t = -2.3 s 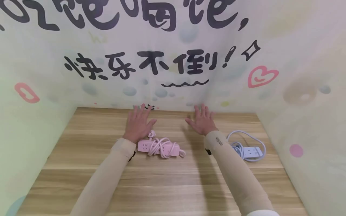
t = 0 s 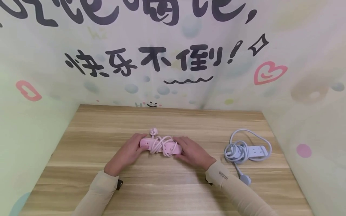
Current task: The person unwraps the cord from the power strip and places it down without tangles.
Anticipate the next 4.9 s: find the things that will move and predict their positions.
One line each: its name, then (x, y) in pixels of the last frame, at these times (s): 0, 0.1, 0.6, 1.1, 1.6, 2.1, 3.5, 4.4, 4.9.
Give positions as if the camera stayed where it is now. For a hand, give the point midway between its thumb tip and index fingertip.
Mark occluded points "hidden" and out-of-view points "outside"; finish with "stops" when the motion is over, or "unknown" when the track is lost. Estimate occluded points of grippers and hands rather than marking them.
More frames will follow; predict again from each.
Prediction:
pink power strip with cord: (161, 146) (161, 146) (161, 146) (164, 142) (166, 135) (169, 128) (173, 126) (174, 123) (176, 125)
left hand: (147, 140) (147, 141) (148, 143) (152, 139) (153, 134) (155, 126) (160, 128) (161, 125) (164, 126)
right hand: (173, 147) (174, 147) (174, 146) (178, 141) (180, 134) (183, 128) (190, 125) (177, 142) (165, 146)

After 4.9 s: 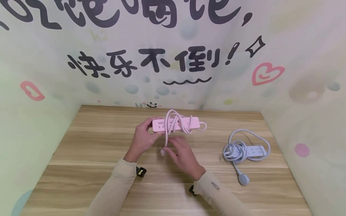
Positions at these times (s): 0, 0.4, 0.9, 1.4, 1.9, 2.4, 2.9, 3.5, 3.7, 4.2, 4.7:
pink power strip with cord: (175, 124) (175, 124) (171, 122) (170, 122) (169, 123) (168, 127) (167, 126) (166, 126) (165, 124) (163, 123) (157, 121)
left hand: (163, 126) (162, 125) (158, 124) (158, 124) (156, 126) (154, 127) (153, 127) (152, 126) (151, 126) (149, 125) (143, 124)
right hand: (164, 145) (163, 149) (164, 151) (171, 146) (181, 127) (196, 108) (204, 107) (203, 115) (202, 119) (203, 122) (210, 126)

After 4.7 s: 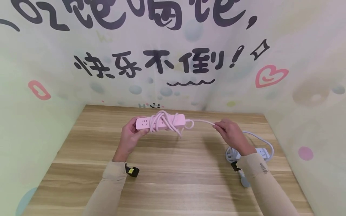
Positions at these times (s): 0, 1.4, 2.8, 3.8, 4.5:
right hand: (213, 127) (217, 134) (191, 127) (176, 136) (178, 135)

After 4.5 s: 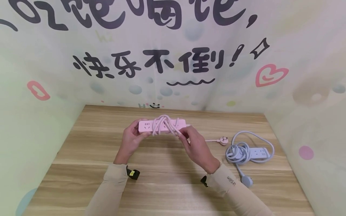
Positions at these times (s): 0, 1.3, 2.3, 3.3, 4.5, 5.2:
pink power strip with cord: (162, 125) (165, 128) (170, 124) (168, 120) (170, 122) (168, 125)
left hand: (149, 127) (152, 127) (155, 122) (154, 121) (155, 122) (154, 124)
right hand: (179, 135) (190, 120) (199, 117) (191, 141) (198, 126) (199, 102)

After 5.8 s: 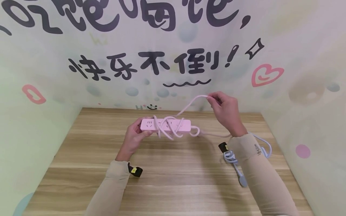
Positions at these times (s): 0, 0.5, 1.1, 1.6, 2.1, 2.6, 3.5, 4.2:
right hand: (206, 98) (208, 110) (203, 130) (195, 143) (194, 144) (188, 142) (157, 149) (154, 150)

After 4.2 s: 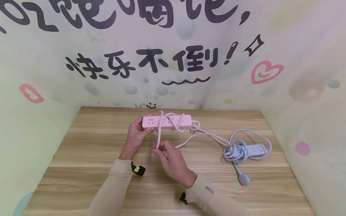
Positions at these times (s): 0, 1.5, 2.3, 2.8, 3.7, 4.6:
pink power strip with cord: (167, 121) (163, 122) (163, 123) (162, 121) stops
left hand: (153, 122) (150, 122) (149, 123) (147, 122) stops
right hand: (153, 149) (184, 115) (196, 113) (194, 129) (192, 154) (203, 127)

